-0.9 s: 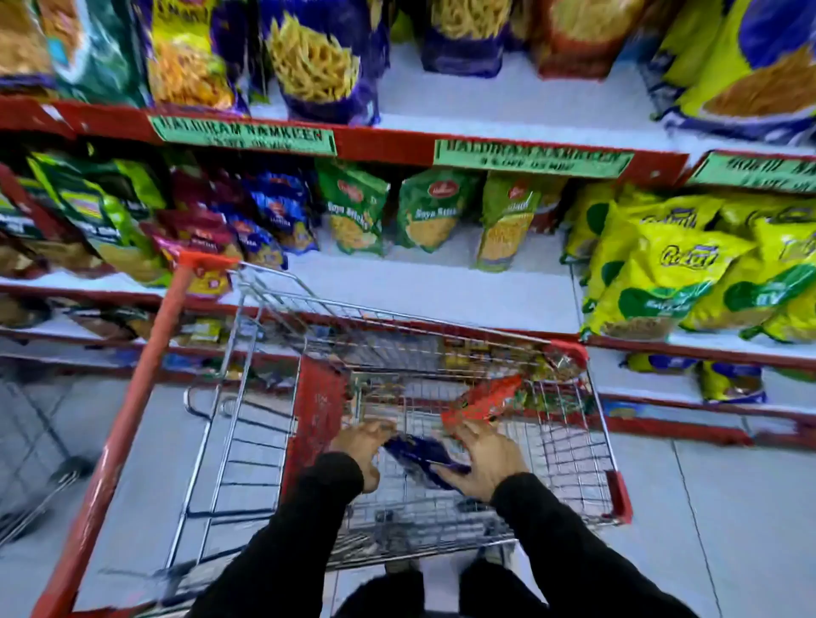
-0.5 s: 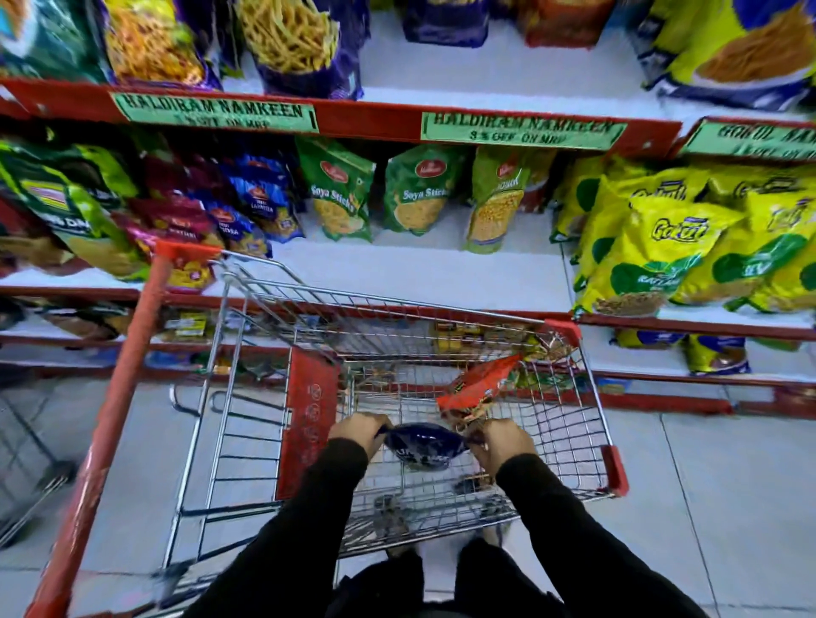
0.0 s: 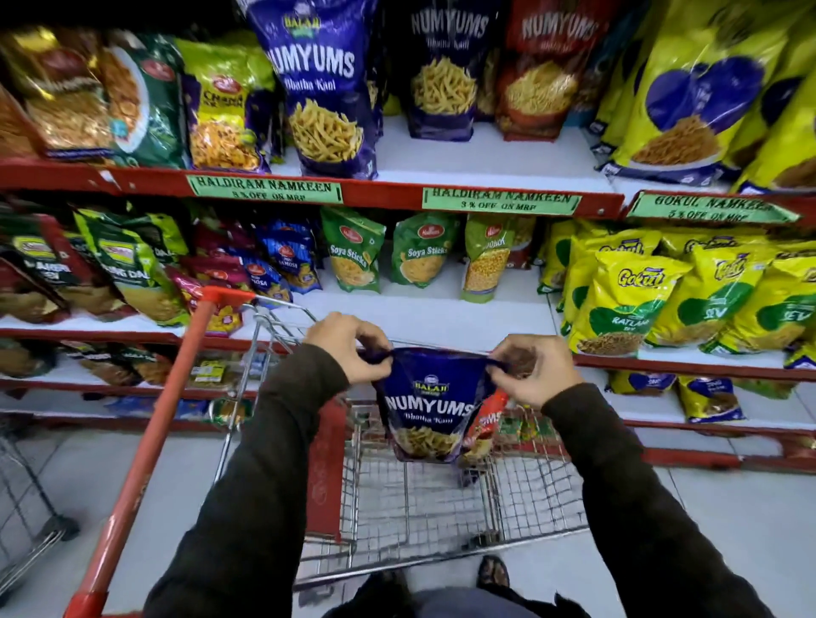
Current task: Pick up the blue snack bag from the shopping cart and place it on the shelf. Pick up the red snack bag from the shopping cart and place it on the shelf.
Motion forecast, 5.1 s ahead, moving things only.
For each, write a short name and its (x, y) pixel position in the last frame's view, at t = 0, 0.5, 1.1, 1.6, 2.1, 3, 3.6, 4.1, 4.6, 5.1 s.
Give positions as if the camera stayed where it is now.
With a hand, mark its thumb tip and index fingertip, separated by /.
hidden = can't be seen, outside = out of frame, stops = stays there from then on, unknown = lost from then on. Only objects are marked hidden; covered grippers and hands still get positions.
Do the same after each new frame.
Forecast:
blue Numyums snack bag: (431, 403) (478, 146) (482, 72) (462, 63) (456, 74) (447, 76) stops
red Numyums snack bag: (485, 427) (485, 427) (485, 427) (485, 427) (485, 427) (485, 427) (478, 413) (505, 395) (618, 230) (635, 82)
left hand: (389, 364)/(385, 358) (423, 54)/(420, 53) outside (423, 17)/(397, 59) (416, 91)/(401, 105) (433, 318)/(454, 295) (429, 432)/(420, 431) (460, 394)/(452, 389) (552, 192)/(543, 187) (587, 9)/(570, 26)
right hand: (492, 371)/(493, 368) (572, 35)/(581, 50) outside (503, 34)/(500, 65) (502, 101)/(483, 116) (512, 309)/(501, 294) (508, 404)/(508, 403) (540, 383)/(540, 382) (657, 198)/(679, 207) (687, 17)/(691, 16)

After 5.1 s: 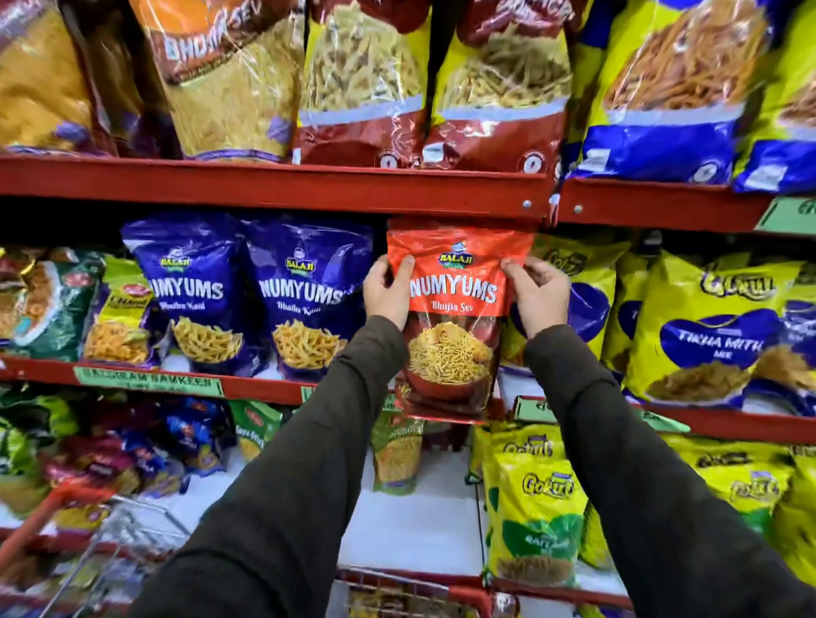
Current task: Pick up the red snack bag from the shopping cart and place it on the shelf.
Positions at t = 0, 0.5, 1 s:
red Numyums snack bag: (453, 319) (444, 284) (442, 289)
left hand: (414, 256)/(411, 264) (407, 251)/(385, 253) (396, 296)/(403, 303)
right hand: (502, 264)/(503, 265) (481, 255)/(483, 257) (483, 299)/(460, 320)

